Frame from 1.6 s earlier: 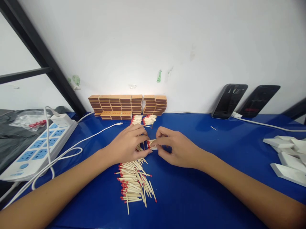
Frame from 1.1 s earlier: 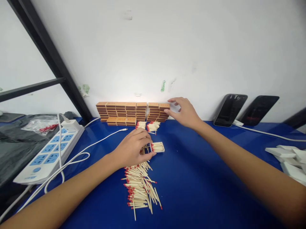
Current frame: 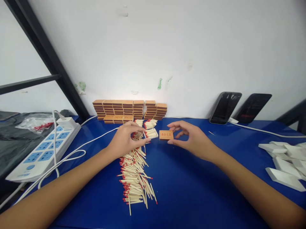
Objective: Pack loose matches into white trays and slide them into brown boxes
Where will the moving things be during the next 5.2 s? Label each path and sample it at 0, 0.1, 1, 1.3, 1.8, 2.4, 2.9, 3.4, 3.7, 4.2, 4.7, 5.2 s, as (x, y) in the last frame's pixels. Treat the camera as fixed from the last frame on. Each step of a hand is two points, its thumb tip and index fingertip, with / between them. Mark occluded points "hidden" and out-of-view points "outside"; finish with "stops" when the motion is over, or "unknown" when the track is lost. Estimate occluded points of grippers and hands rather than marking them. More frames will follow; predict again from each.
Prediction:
white tray filled with matches: (151, 134) (152, 134) (154, 135) (154, 137) (152, 147) hidden hidden hidden hidden hidden hidden hidden
brown matchbox sleeve: (166, 135) (167, 135) (167, 133) (165, 135) (161, 145) (161, 143) (160, 139) (160, 141) (159, 141) (108, 115) stops
left hand: (150, 140)/(147, 132) (150, 141)/(147, 132) (151, 141)/(151, 131) (152, 144)/(152, 133) (156, 159)/(154, 139) (157, 156)/(155, 138) (155, 147)/(153, 138) (156, 150)/(155, 138) (156, 148)/(155, 138) (108, 119)/(101, 117) (110, 120)/(102, 119) (105, 112)/(99, 115)
right hand: (168, 141)/(168, 127) (169, 140)/(169, 127) (170, 139)/(171, 129) (169, 142)/(168, 132) (166, 153)/(164, 140) (168, 152)/(167, 138) (169, 139)/(166, 134) (169, 142)/(166, 139) (168, 141)/(164, 137) (172, 135)/(169, 136) (172, 136)/(170, 138) (183, 129)/(184, 133)

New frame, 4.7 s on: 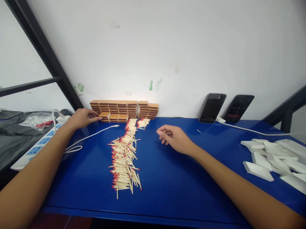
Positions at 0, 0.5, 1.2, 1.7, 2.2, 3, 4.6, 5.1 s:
white tray: hidden (247, 144) (209, 140) (191, 138) (175, 131) (176, 126) (159, 144) (159, 144)
white tray: hidden hidden hidden hidden hidden hidden (230, 140) (189, 124)
white tray: hidden hidden hidden hidden hidden hidden (241, 145) (192, 131)
left hand: (104, 119)/(98, 118) (100, 111)/(95, 114) (127, 127)/(125, 124) (128, 128)/(125, 127) (128, 128)/(126, 127) (131, 131)/(129, 130) (134, 135)/(130, 134) (134, 134)/(129, 133)
right hand: (157, 132)/(157, 135) (168, 127)/(170, 130) unknown

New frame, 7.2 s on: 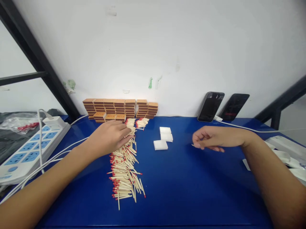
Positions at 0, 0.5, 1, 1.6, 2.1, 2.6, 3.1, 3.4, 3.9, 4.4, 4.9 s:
white tray: hidden hidden hidden (278, 165) (212, 138) (180, 141) stops
white tray: hidden hidden hidden hidden hidden (248, 140) (244, 138) (229, 137) (176, 131) stops
white tray: hidden hidden hidden hidden hidden hidden (253, 139) (239, 138) (181, 126) (185, 130) (185, 130)
right hand: (191, 143)/(197, 147) (216, 118)/(217, 120) (258, 155)/(265, 151) (260, 155)/(272, 160) (212, 143)/(213, 145) (194, 135)/(191, 134) (239, 137)/(249, 137) (225, 138)/(236, 140) (176, 124)/(183, 129) (185, 132)/(185, 132) (250, 153)/(259, 155)

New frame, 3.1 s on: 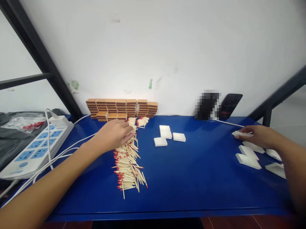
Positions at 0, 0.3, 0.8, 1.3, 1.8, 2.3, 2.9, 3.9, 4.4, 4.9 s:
white tray: (238, 134) (224, 134) (176, 128) stops
white tray: (246, 135) (233, 135) (180, 124) (184, 127) stops
white tray: (248, 161) (248, 161) (248, 161) (248, 161) (248, 161) (248, 161) (248, 161) (248, 161) (237, 159) (198, 149)
white tray: (248, 152) (248, 152) (248, 152) (248, 152) (249, 153) (238, 143) (239, 148) (240, 146) (229, 144) (188, 134)
white tray: (253, 147) (253, 147) (253, 147) (253, 147) hidden hidden (252, 147) (245, 153) (234, 150) (192, 141)
right hand: (234, 134)/(243, 134) (221, 134)/(230, 136) (175, 122)/(182, 126) (183, 129)/(183, 129) (243, 148)/(251, 150) (233, 138)/(234, 137) (254, 147)/(256, 149) (244, 151)/(242, 149) (229, 151)/(229, 143) (192, 145)/(188, 138)

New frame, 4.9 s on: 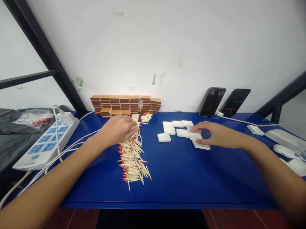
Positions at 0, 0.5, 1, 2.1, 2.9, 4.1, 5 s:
white tray: (164, 137) (164, 137) (164, 137) (164, 137) (164, 137) (164, 137) (175, 137)
white tray: (201, 144) (195, 141) stops
white tray: (191, 130) (188, 128) (184, 125) hidden hidden hidden hidden
right hand: (196, 141)/(191, 133) (190, 132)/(189, 128) (179, 127)/(178, 126) (167, 124)/(167, 128) (167, 128)/(164, 129) (176, 125)/(175, 124) (180, 135)/(180, 137)

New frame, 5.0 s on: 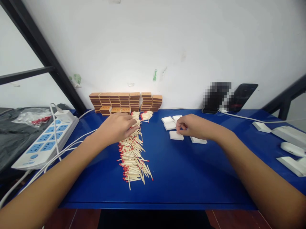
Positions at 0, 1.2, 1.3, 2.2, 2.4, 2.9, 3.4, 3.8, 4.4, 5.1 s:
white tray: (176, 135) (182, 128) stops
white tray: (167, 120) (167, 120) (167, 120) (167, 120) (163, 119) (141, 117) (135, 115) (135, 115) (135, 117) (138, 123)
white tray: (289, 165) (269, 149) (267, 148) (168, 132) (168, 132) (168, 132) (168, 132) (168, 132) (168, 132) hidden
small bunch of red-tipped matches: hidden hidden hidden hidden hidden hidden hidden (135, 138) (137, 134) (139, 123)
left hand: (139, 127)/(132, 127) (139, 128)/(134, 127) (139, 128)/(133, 127) (138, 129)/(133, 128) (138, 129)/(132, 127) (140, 127)/(136, 112) (135, 120)/(134, 113) (133, 120)/(132, 112) (134, 122)/(133, 114) (138, 129)/(137, 119)

